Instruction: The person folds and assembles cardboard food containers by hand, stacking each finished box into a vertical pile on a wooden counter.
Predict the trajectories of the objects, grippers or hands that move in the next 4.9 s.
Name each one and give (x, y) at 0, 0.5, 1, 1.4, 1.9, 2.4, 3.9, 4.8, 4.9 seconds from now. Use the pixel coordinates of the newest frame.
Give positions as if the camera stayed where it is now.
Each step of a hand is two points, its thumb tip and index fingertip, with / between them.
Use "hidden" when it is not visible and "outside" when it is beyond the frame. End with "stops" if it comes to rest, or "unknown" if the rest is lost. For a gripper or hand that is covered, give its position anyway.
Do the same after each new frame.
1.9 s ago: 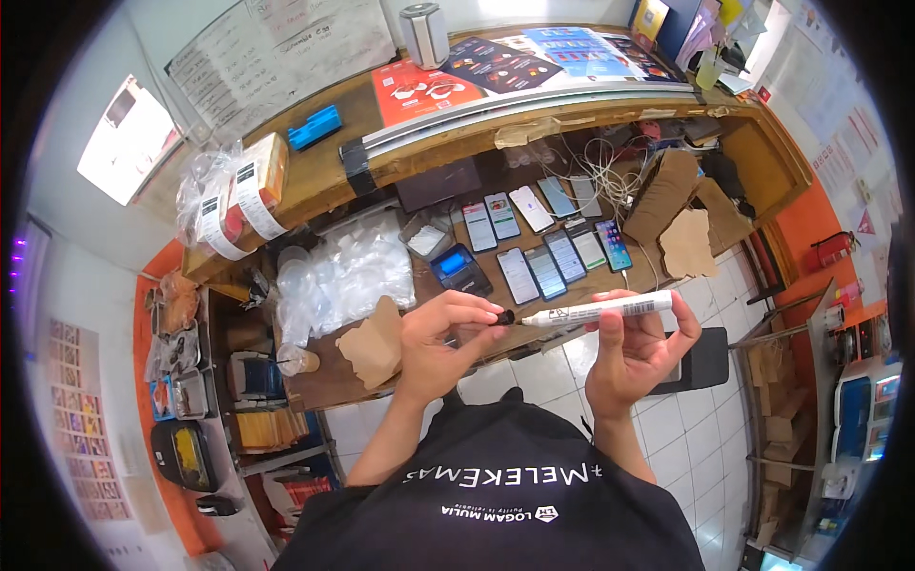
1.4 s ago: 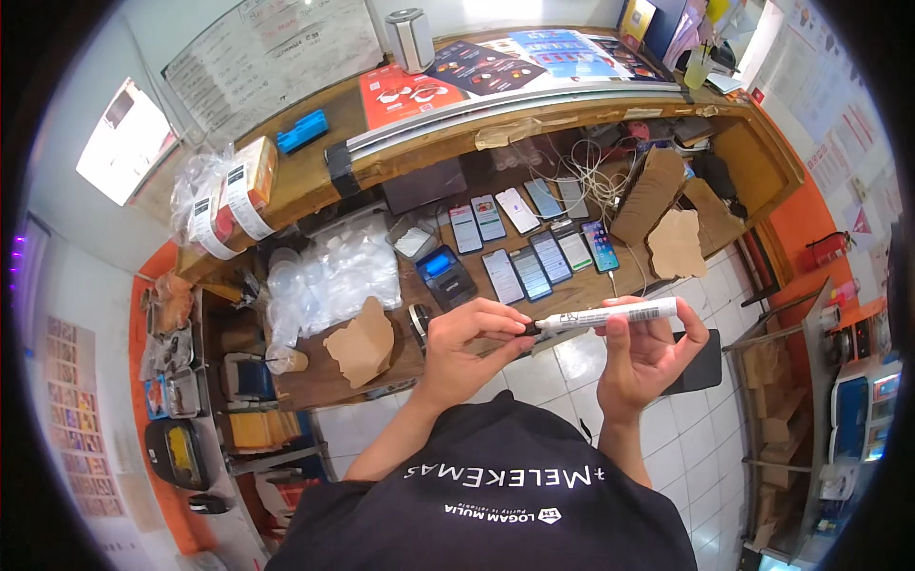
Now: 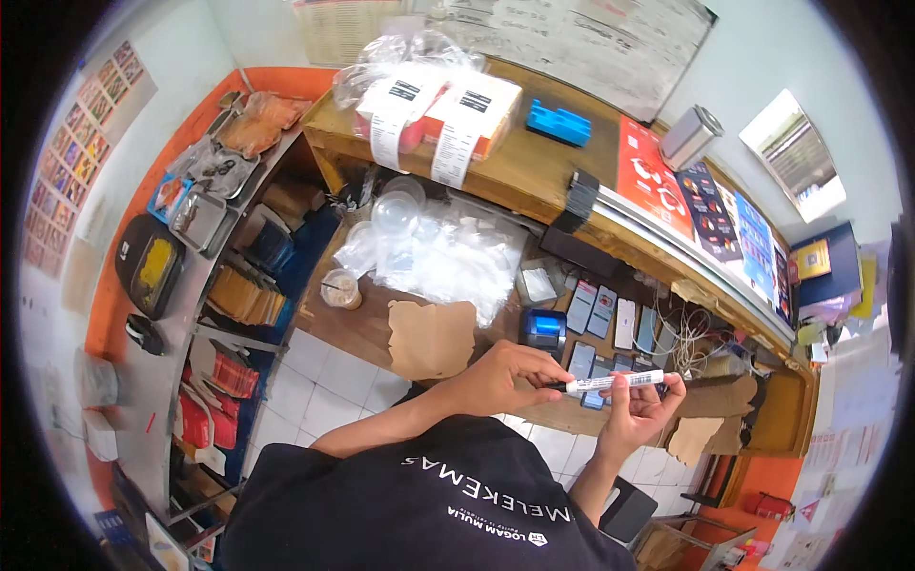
white marker pen: (616, 381) (538, 306) (526, 272) (504, 278) (477, 285) (476, 298) (450, 294) (548, 82) (536, 83)
black marker cap: (559, 387) (485, 317) (475, 285) hidden hidden hidden (410, 286) hidden hidden
left hand: (558, 396)/(572, 376) (485, 322)/(496, 306) (477, 287)/(488, 276) (460, 291)/(467, 275) (468, 285)/(480, 265) (473, 309)/(486, 287) (411, 297)/(416, 285) (392, 352)/(390, 336) (392, 353)/(386, 335)
right hand: (621, 373)/(663, 370) (555, 294)/(584, 287) (559, 257)/(570, 261) (530, 259)/(538, 260) (471, 268)/(487, 259) (468, 276)/(484, 266) (474, 284)/(477, 279) (572, 82)/(582, 80) (569, 73)/(578, 69)

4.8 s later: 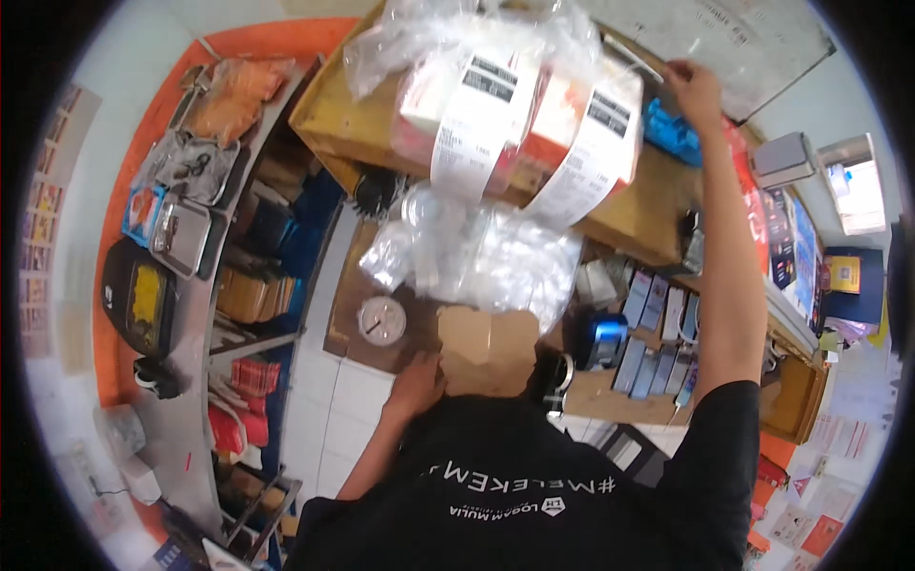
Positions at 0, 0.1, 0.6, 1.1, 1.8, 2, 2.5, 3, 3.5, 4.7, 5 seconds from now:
brown cardboard food box: (488, 351) (488, 351) (487, 355) (565, 422) (690, 565) (691, 570) (738, 550) (786, 496) (801, 453) (827, 441) (827, 435)
left hand: (445, 380)/(438, 359) (443, 378)/(432, 355) (447, 375)/(432, 347) (481, 403)/(475, 365) (668, 553)/(676, 548) (676, 557)/(684, 552) (705, 550)/(710, 550) (758, 492)/(761, 479) (783, 458)/(782, 453) (800, 473)/(811, 428) (802, 445)/(806, 433)
right hand: (665, 63)/(672, 60) (676, 60)/(682, 54) (552, 391)/(556, 379) (592, 431)/(588, 423) (649, 558)/(649, 553) (644, 563)/(642, 557) (695, 544)/(706, 544) (747, 506)/(756, 506) (776, 458)/(774, 463) (792, 447)/(813, 416) (790, 442)/(812, 423)

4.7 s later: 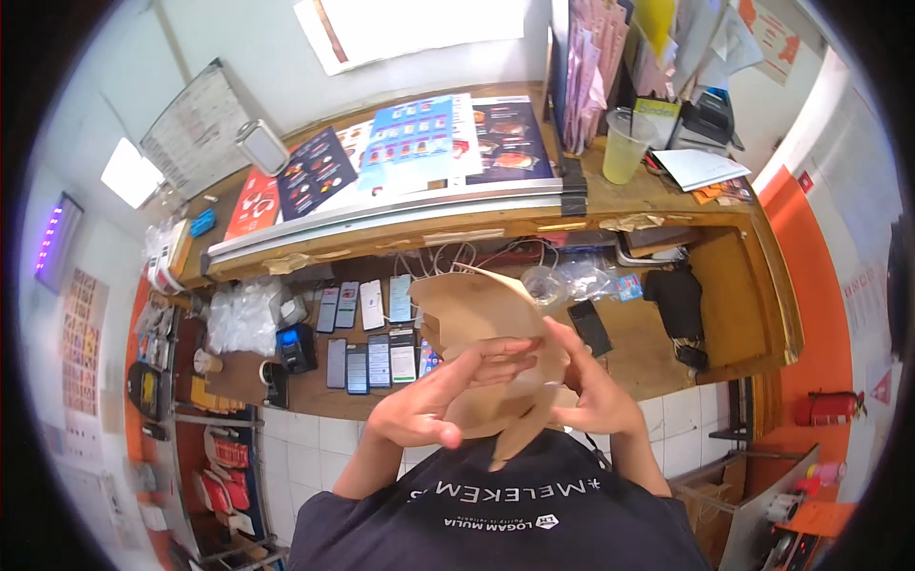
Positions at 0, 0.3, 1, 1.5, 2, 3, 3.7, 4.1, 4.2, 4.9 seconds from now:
brown cardboard food box: (489, 350) (494, 325) (516, 360) (551, 381) (547, 424) (528, 401) (535, 394) (548, 357) (543, 360) (541, 441)
left hand: (462, 477)/(521, 341) (524, 398)/(514, 359) (553, 425)/(559, 413) (515, 404)/(487, 353) (550, 436)/(549, 412) (578, 468)/(587, 402) (541, 510)/(548, 441) (516, 418)/(514, 398) (518, 417)/(515, 399) (545, 437)/(542, 424)
right hand: (534, 411)/(547, 311) (524, 399)/(538, 328) (554, 407)/(561, 393) (589, 391)/(597, 382) (583, 416)/(575, 410) (541, 441)/(593, 369) (566, 440)/(571, 347) (553, 406)/(608, 342) (562, 406)/(622, 346) (558, 431)/(562, 421)

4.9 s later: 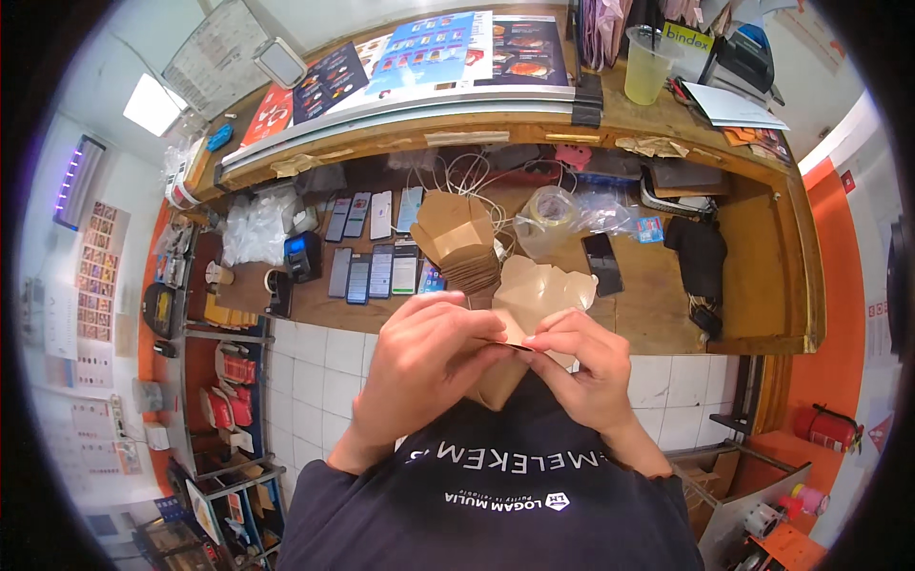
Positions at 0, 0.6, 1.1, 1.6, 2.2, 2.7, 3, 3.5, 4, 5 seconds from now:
brown cardboard food box: (499, 357) (508, 364) (503, 383) (478, 343) (478, 312) (473, 189) (471, 225) (465, 235) (472, 238) (464, 241)
left hand: (504, 352)/(498, 333) (500, 385)/(513, 366) (492, 401)/(500, 388) (477, 370)/(490, 302) (446, 369)/(371, 232) (400, 206)/(396, 163) (418, 231)/(423, 197) (421, 223)/(423, 217) (419, 220)/(419, 220) (421, 212)/(406, 208)
right hand: (527, 352)/(529, 338) (552, 364)/(544, 352) (536, 413)/(526, 400) (484, 388)/(500, 318) (468, 380)/(508, 259) (442, 232)/(517, 173) (452, 260)/(495, 226) (472, 248)/(494, 235) (501, 223)/(507, 219) (499, 220)/(520, 244)

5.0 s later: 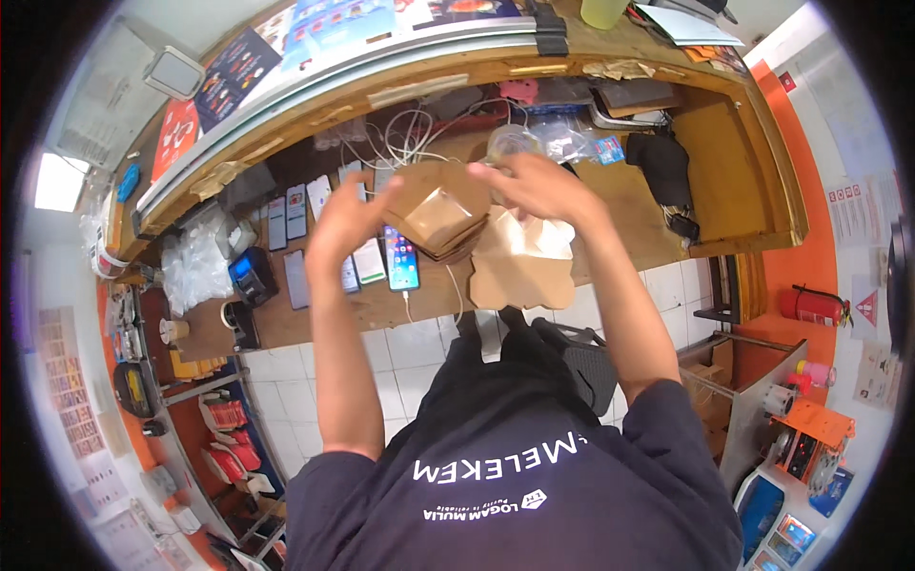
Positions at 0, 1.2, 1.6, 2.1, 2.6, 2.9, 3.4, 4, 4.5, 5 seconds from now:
left hand: (385, 185)/(362, 186) (531, 528)/(540, 522) (525, 544)/(533, 537) (493, 507)/(497, 502) (484, 498)/(476, 500) (528, 560)/(523, 545) (506, 567)/(504, 555) (511, 554)/(511, 553) (513, 553)/(509, 548) (512, 480)/(513, 486)
right hand: (484, 172)/(506, 194) (632, 419)/(628, 415) (611, 401)/(602, 399) (557, 424)/(554, 419) (536, 402)/(538, 392) (589, 476)/(570, 467) (606, 487)/(607, 482) (600, 491)/(605, 485) (566, 496)/(565, 488) (549, 430)/(562, 414)

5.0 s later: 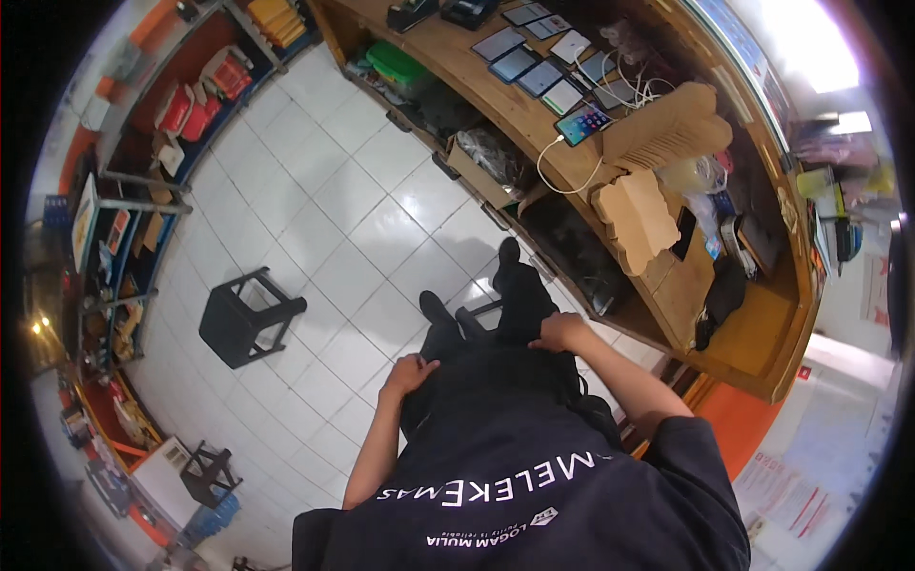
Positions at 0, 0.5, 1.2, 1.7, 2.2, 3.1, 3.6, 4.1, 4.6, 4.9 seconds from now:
brown cardboard food box: (695, 118) (695, 118) (695, 118) (695, 118) (695, 118) (695, 118) (708, 129) (705, 151) stops
stack of folded cardboard boxes: (665, 133) (665, 133) (665, 133) (665, 133) (665, 133) (665, 133) (666, 144) (663, 162) stops
stack of flat cardboard blanks: (636, 221) (636, 221) (636, 221) (636, 221) (641, 226) (666, 249) (664, 249) (682, 264) stops
left hand: (433, 356)/(421, 364) (491, 400)/(494, 406) (530, 334)/(527, 318) (532, 274)/(531, 266) (618, 223)/(607, 216) (666, 193)/(647, 153) (678, 173)/(663, 128) (665, 204)/(656, 155) stops
right hand: (538, 338)/(558, 338) (576, 334)/(593, 338) (553, 284)/(575, 252) (603, 312)/(600, 298) (644, 297)/(646, 281) (682, 283)/(683, 274) (684, 283)/(684, 274) (652, 261)/(662, 245) (633, 235)/(653, 215) (639, 234)/(659, 215)

